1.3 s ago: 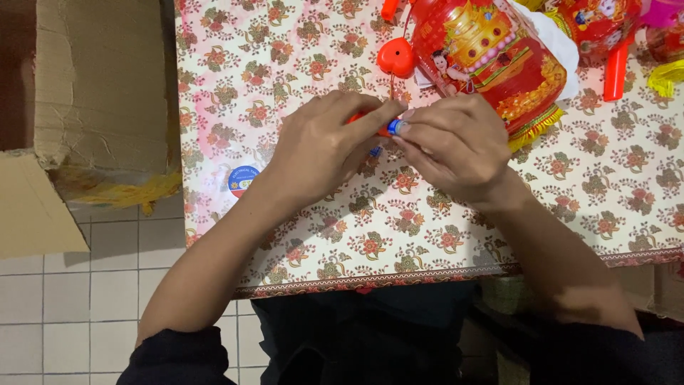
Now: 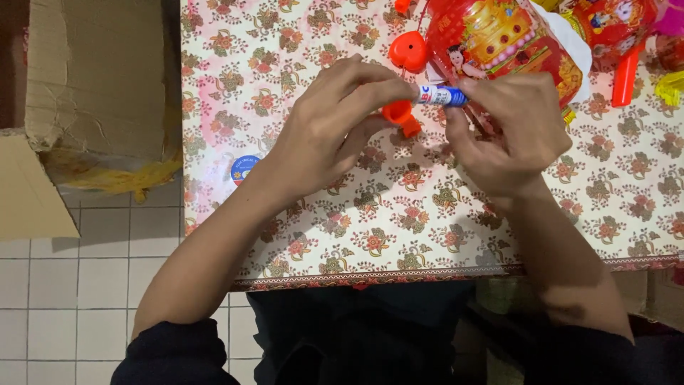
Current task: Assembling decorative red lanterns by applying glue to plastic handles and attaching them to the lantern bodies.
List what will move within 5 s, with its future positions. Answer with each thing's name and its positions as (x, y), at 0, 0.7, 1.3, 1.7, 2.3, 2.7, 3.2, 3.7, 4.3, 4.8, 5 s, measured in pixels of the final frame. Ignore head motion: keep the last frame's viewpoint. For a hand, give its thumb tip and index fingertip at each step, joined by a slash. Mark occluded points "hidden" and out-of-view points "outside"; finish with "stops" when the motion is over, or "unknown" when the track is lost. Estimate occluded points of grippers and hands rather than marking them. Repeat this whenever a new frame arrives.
red plastic handle tube: (393, 110) (370, 102) (383, 108) (381, 106) (376, 117) (380, 120) (373, 131) (367, 124) (380, 105) (377, 97) (381, 103)
blue and white battery: (440, 96) (440, 131) (428, 132) (392, 103) (399, 119) hidden hidden hidden hidden hidden hidden
red plastic handle cap: (410, 126) (410, 126) (410, 126) (410, 126) (410, 112) (400, 121) (393, 133) (403, 125) (423, 106) stops
red decorated lantern with heart ornament: (504, 51) (504, 51) (504, 51) (504, 51) (504, 51) (521, 63) (520, 66) (521, 70) (526, 67) stops
left hand: (398, 112)/(410, 92) (401, 119)/(410, 100) (400, 112)/(417, 103) (360, 93)/(405, 71) (378, 131)/(382, 116) (383, 129)/(380, 115) (382, 133)/(376, 141) (376, 147)/(368, 119) (384, 123)/(369, 87) (376, 103)/(369, 82) (391, 120)/(370, 88)
right hand: (457, 104)/(462, 89) (455, 143)/(487, 142) (432, 145)/(444, 141) (450, 104)/(428, 88) (418, 125)/(403, 82) (402, 122)/(399, 111) (393, 139)/(396, 132) (399, 133)/(397, 115) (421, 113)/(425, 92) (420, 118)/(423, 95) (420, 112)/(428, 89)

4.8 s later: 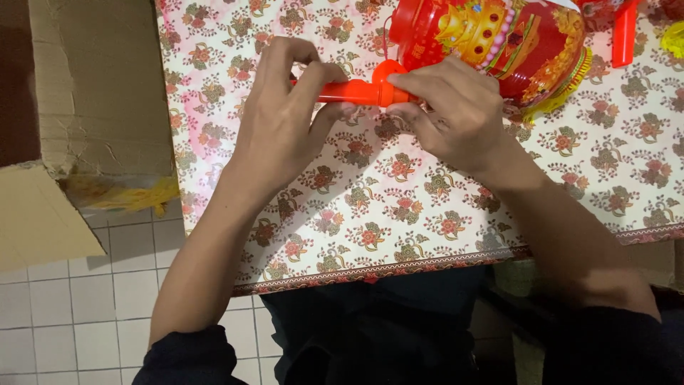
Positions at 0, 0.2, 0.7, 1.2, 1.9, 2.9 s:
red plastic handle tube: (344, 92) (351, 97) (349, 95) (353, 97) (358, 109) (316, 87)
red plastic handle cap: (392, 94) (392, 93) (396, 93) (400, 96) (391, 105) (339, 23)
left hand: (346, 97)/(333, 78) (362, 114)/(341, 83) (365, 115)/(342, 73) (346, 97)/(343, 81) (374, 129)/(352, 84) (310, 73)/(340, 48)

